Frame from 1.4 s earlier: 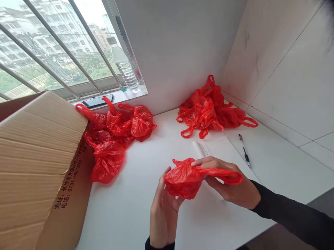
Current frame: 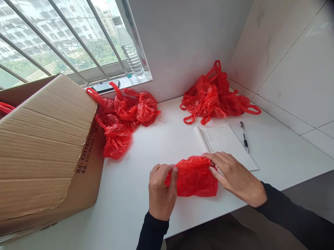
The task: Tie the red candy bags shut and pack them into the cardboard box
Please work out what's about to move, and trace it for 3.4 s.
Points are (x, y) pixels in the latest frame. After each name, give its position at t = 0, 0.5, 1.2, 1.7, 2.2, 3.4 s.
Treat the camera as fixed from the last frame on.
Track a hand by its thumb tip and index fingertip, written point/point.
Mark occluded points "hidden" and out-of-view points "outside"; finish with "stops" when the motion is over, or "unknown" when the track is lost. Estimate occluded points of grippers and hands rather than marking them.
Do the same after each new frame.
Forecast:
red plastic candy bag: (194, 178) (192, 175) (182, 179) (183, 180) (181, 178) (188, 187)
left hand: (173, 169)/(177, 171) (170, 168)/(172, 160) (159, 174)/(158, 174) (152, 175)/(158, 172) (163, 177)/(157, 172) unknown
right hand: (213, 166)/(203, 159) (212, 156)/(215, 161) (202, 183)/(202, 193) (205, 178)/(196, 173) (209, 185)/(199, 195) (221, 182)/(208, 183)

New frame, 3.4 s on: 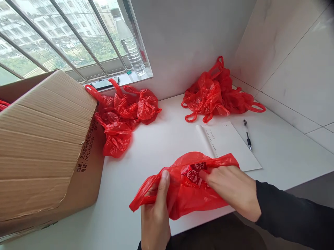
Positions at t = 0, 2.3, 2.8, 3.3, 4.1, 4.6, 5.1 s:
red plastic candy bag: (190, 186) (185, 186) (178, 187) (190, 188) (211, 214) (207, 216) (201, 203)
right hand: (225, 182)/(211, 182) (216, 171)/(197, 160) unknown

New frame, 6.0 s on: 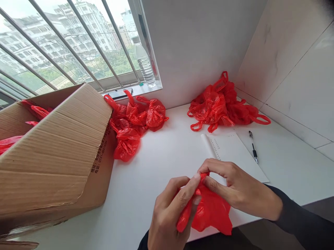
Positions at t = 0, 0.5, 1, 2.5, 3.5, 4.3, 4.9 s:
red plastic candy bag: (210, 208) (186, 191) (187, 188) (181, 178) (177, 190) (172, 185) (134, 136)
left hand: (192, 199)/(203, 179) (152, 196)/(160, 190) (178, 184)/(174, 166) (167, 169)/(169, 157) (157, 163)/(161, 158) (165, 176)/(166, 174) (144, 140)/(139, 134)
right hand: (201, 178)/(200, 185) (225, 177)/(227, 185) (197, 187)/(196, 188) (204, 176)/(194, 178) (205, 194)/(198, 205) (182, 200)/(174, 179) (206, 145)/(201, 138)

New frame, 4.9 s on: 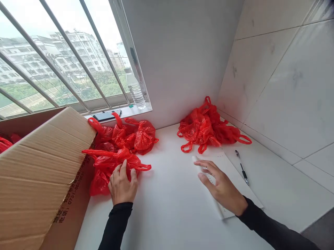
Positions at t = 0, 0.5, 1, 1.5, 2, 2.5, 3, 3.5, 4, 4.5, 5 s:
red plastic candy bag: (121, 164) (129, 167) stops
red plastic candy bag: (207, 117) (207, 117) (204, 115) (198, 105) (180, 175) (192, 233) (199, 233) (200, 232) (191, 236) (185, 238) (189, 243)
left hand: (133, 169)/(127, 161) (137, 184)/(127, 173) (142, 188)/(142, 178) (142, 188)/(143, 179) (153, 196)/(156, 189) (180, 229)/(168, 203) (173, 225)/(164, 203) (173, 223)/(178, 221) (162, 226)/(162, 220) (160, 224)/(160, 213) (156, 229)/(154, 222)
right hand: (200, 174)/(194, 165) (206, 126)/(208, 122) (200, 117)/(202, 114) (201, 103)/(202, 103) (191, 175)/(184, 174) (203, 219)/(195, 205) (210, 203)/(212, 207) (214, 199)/(215, 204) (216, 204)/(213, 205) (219, 206)/(218, 207) (233, 200)/(229, 200)

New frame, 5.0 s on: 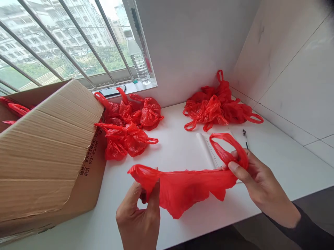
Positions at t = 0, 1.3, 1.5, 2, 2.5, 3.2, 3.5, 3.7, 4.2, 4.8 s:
red plastic candy bag: (185, 189) (195, 189) (192, 194) (189, 190) (191, 193) (193, 187) (194, 184) (197, 189) (197, 191) (200, 194)
left hand: (158, 182)/(157, 177) (168, 196)/(162, 181) (168, 203)/(170, 190) (170, 198)/(167, 184) (173, 200)/(171, 186) unknown
right hand: (230, 164)/(227, 165) (225, 228)/(219, 243) (218, 192)/(210, 198) (208, 178)/(212, 185) (208, 171)/(207, 177) unknown

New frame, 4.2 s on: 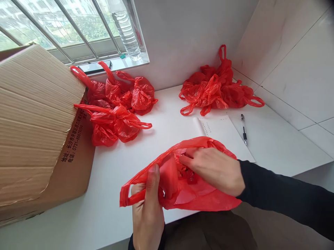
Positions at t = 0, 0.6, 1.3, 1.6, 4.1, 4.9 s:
left hand: (156, 166)/(166, 177) (163, 170)/(170, 186) (162, 170)/(171, 180) (160, 171)/(168, 179) unknown
right hand: (198, 165)/(191, 169) (221, 170)/(216, 176) (197, 162)/(195, 167) (200, 157)/(197, 164) (197, 171)/(192, 169) (187, 164)/(186, 164)

